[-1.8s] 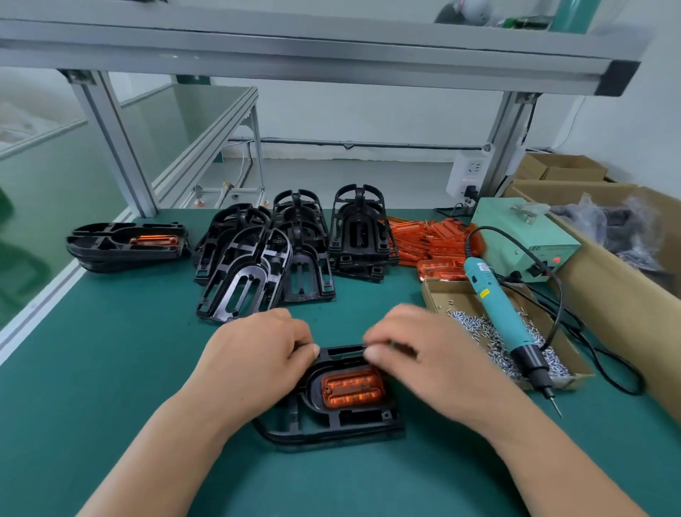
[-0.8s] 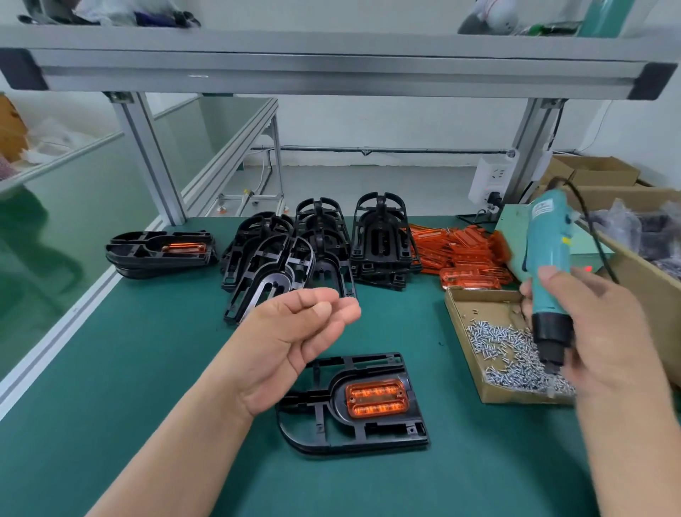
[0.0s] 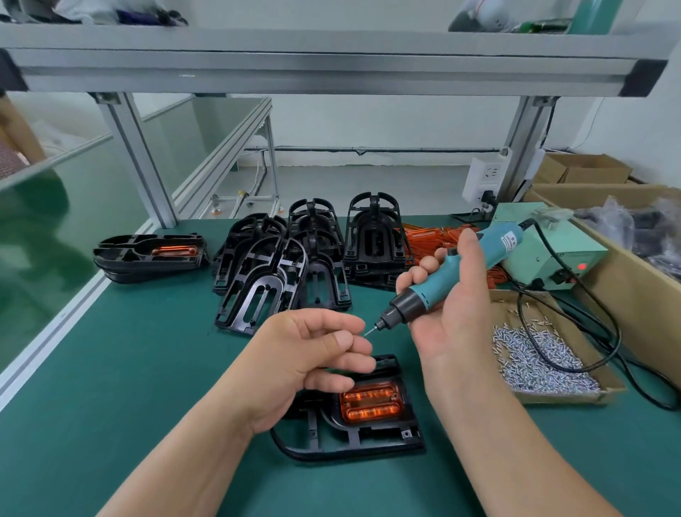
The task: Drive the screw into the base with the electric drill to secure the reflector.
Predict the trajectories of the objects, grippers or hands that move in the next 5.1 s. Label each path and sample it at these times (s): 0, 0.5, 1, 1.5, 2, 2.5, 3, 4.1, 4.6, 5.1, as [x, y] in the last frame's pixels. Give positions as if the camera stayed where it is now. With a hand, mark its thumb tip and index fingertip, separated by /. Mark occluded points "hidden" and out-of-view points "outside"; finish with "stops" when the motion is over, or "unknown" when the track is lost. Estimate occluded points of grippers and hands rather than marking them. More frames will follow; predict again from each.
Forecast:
teal electric screwdriver: [452, 275] [471, 284] [469, 282] [471, 276] [486, 281] [481, 282] [475, 281] [416, 276] [409, 275] [390, 280]
small silver screw: hidden [367, 349] [371, 351] [366, 348] [377, 358] [375, 360] [381, 366] [392, 398] [392, 398] hidden
left hand: [350, 337]/[361, 328] [365, 352]/[375, 340] [365, 360]/[373, 341] [359, 356]/[366, 339] [364, 364]/[377, 347] [366, 364]/[378, 345] [374, 367]/[387, 336] [372, 379]/[368, 345] [369, 377]/[367, 348] [371, 379]/[369, 360]
right hand: [459, 229]/[438, 253] [498, 240]/[458, 259] [486, 241]/[452, 260] [493, 238]/[449, 239] [482, 242]/[466, 252] [474, 242]/[459, 253] [466, 244]/[448, 257] [373, 280]/[373, 289] [361, 285]/[370, 294] [344, 301]/[358, 310]

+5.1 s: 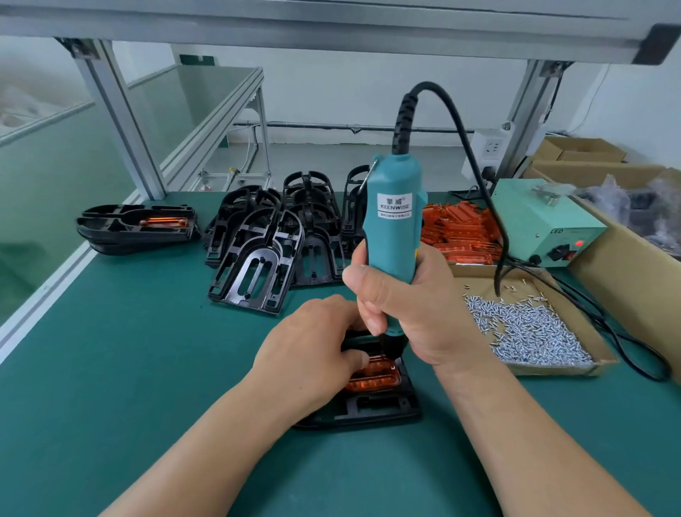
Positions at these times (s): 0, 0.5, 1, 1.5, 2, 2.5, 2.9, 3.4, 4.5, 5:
teal electric screwdriver: [394, 245] [460, 221] [617, 243] [637, 249] [639, 252] [620, 248] [559, 244] [555, 247] [519, 254] [447, 260]
black base with orange reflector: [347, 384] [348, 382] [370, 385] [370, 385] [370, 385] [370, 385] [370, 385] [370, 385] [370, 385] [346, 388]
small silver screw: hidden hidden hidden hidden hidden hidden hidden [419, 329] [410, 333] [353, 371]
left hand: [369, 350]/[367, 330] [367, 348]/[362, 324] [385, 322]/[385, 304] [507, 330]/[497, 337] [499, 329]/[496, 330] [441, 311]/[445, 320] [420, 330]/[429, 329] [413, 331]/[422, 326] [405, 332]/[419, 312] [343, 350]/[348, 337]
right hand: [344, 269]/[359, 278] [404, 231]/[396, 224] [602, 204]/[589, 214] [630, 214]/[615, 223] [640, 217]/[624, 229] [621, 212]/[603, 220] [556, 207]/[534, 215] [550, 210]/[529, 217] [520, 216]/[493, 229] [420, 236]/[402, 247]

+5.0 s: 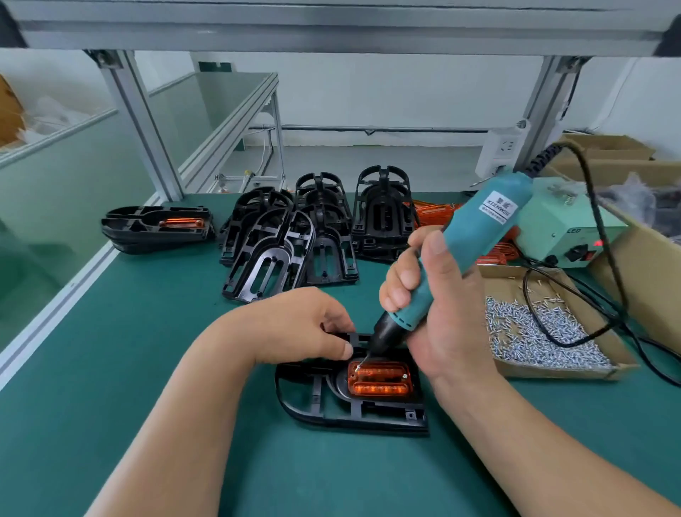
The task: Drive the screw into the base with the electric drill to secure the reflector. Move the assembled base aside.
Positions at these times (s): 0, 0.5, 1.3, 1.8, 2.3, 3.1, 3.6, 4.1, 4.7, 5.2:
teal electric screwdriver: [453, 259] [428, 256] [353, 256] [360, 265] [419, 250] [493, 251] [486, 254] stops
black base with orange reflector: [352, 385] [348, 387] [348, 388] [349, 386] [349, 384] [360, 384] [196, 275] [145, 282] [144, 273] [144, 273]
black plastic base: [269, 258] [269, 258] [269, 258] [269, 258] [269, 258] [269, 258] [269, 258] [269, 258] [269, 258] [281, 275]
left hand: [352, 349]/[357, 336] [353, 350]/[351, 346] [331, 337]/[346, 345] [335, 339]/[351, 353] [348, 350]/[344, 351] [382, 438]/[393, 330] [221, 308]/[216, 221] [155, 310]/[167, 246] [226, 252]/[223, 247] [253, 277]/[244, 255]
right hand: [425, 235]/[409, 246] [386, 247]/[379, 253] [307, 275]/[303, 268] [314, 286]/[312, 273] [404, 226]/[364, 227] [522, 208]/[476, 218] [509, 209]/[466, 224] [499, 208]/[457, 222] stops

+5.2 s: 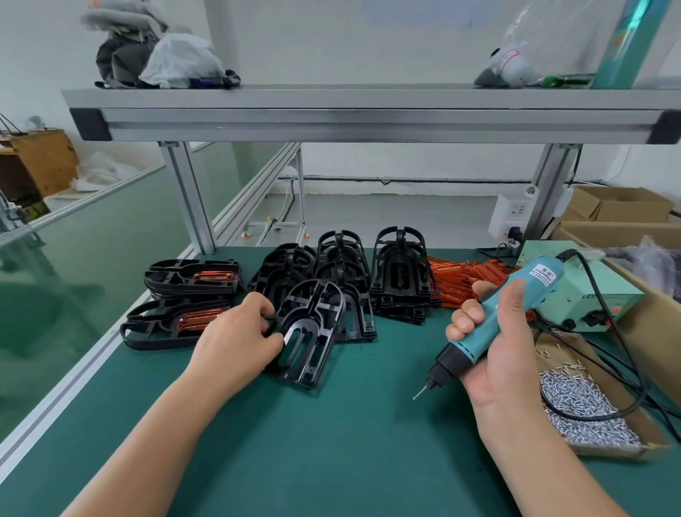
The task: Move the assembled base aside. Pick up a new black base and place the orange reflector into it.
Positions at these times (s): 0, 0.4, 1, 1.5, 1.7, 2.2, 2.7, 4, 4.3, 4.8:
teal electric screwdriver: [497, 320] [504, 318] [509, 319] [535, 314] [557, 312] [581, 320] [581, 328] [569, 324] [555, 321] [550, 321]
black plastic base: [304, 332] [330, 405] [346, 439] [370, 442] [375, 446] [382, 449] stops
orange reflector: hidden hidden hidden hidden hidden hidden hidden [398, 396] [393, 424] [400, 433]
left hand: [278, 333]/[271, 311] [301, 382]/[333, 336] [290, 381]/[361, 337] [344, 488]/[352, 409] [368, 516]/[371, 399] [394, 367]/[388, 348] [468, 292]/[465, 295] [377, 381]/[393, 387] [377, 407]/[389, 409] [387, 411]/[398, 412]
right hand: [514, 280]/[476, 289] [523, 278]/[482, 287] [528, 277]/[490, 289] [564, 275]/[521, 284] [590, 275]/[543, 281] [621, 282]/[573, 287] [609, 289]/[574, 296] [579, 288]/[555, 297] [561, 284]/[541, 296] [556, 286]/[535, 295]

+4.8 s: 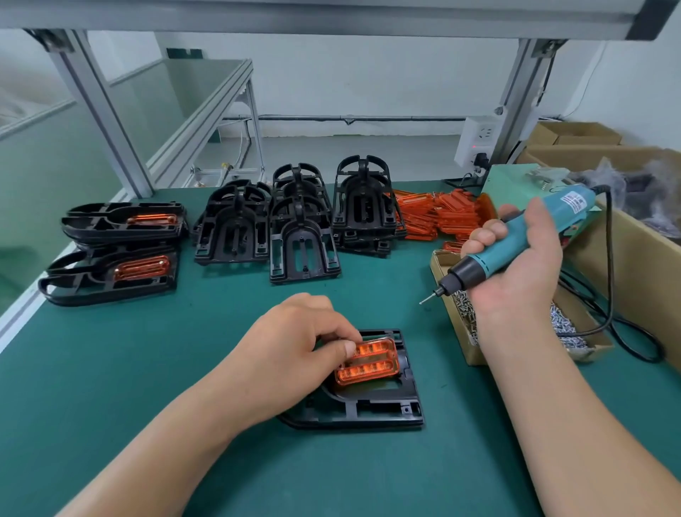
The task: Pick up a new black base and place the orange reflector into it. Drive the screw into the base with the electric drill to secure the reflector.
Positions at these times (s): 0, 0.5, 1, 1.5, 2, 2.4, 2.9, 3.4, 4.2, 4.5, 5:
teal electric screwdriver: [515, 239] [514, 240] [513, 240] [512, 240] [511, 239] [531, 235] [570, 236] [569, 235] [617, 236] [625, 239] [626, 239]
orange reflector: [366, 361] [346, 340] [343, 358] [379, 355] [376, 365] [373, 368] [374, 371] [373, 368] hidden hidden hidden
left hand: [352, 342]/[363, 342] [328, 325]/[357, 312] [346, 330]/[358, 326] [387, 344]/[350, 345] [372, 337]/[360, 307] [368, 350]/[351, 328] [381, 347]/[357, 329] [392, 368]/[350, 337] [511, 328]/[492, 323] [488, 327]/[484, 322] [492, 321]/[501, 322]
right hand: [523, 201]/[502, 214] [521, 202]/[500, 214] [520, 202]/[497, 213] [519, 201]/[496, 212] [517, 200]/[495, 212] [542, 198]/[518, 208] [593, 198]/[563, 207] [588, 197]/[558, 206] [636, 201]/[604, 209] [648, 204]/[616, 211] [648, 207]/[619, 210]

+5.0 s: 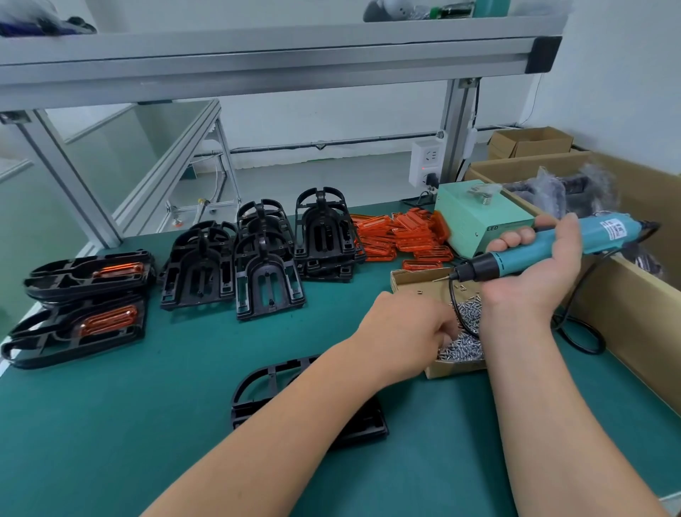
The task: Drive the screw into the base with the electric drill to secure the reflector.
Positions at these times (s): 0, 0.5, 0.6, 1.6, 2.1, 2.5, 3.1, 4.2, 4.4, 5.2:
teal electric screwdriver: [547, 246] [542, 245] [543, 244] [454, 250] [443, 255] [438, 255] [428, 262] [406, 262] [402, 260] [372, 263]
small silver screw: hidden hidden hidden hidden [351, 349] [351, 353] [345, 351] [353, 381] [352, 382] [344, 388]
left hand: [444, 333]/[454, 333] [448, 328]/[450, 330] [445, 319]/[450, 322] [337, 347]/[353, 337] [341, 357]/[350, 344] [343, 358]/[348, 344] [338, 351]/[343, 337] [339, 371]/[321, 334] [339, 372]/[318, 343] [340, 371]/[310, 353]
right hand: [559, 216]/[537, 221] [554, 215]/[534, 219] [551, 214]/[531, 220] [466, 212]/[437, 223] [447, 217]/[423, 229] [437, 218]/[413, 231] [434, 222]/[409, 239] [383, 232]/[374, 249] [374, 240]/[366, 253] [331, 259]/[334, 268]

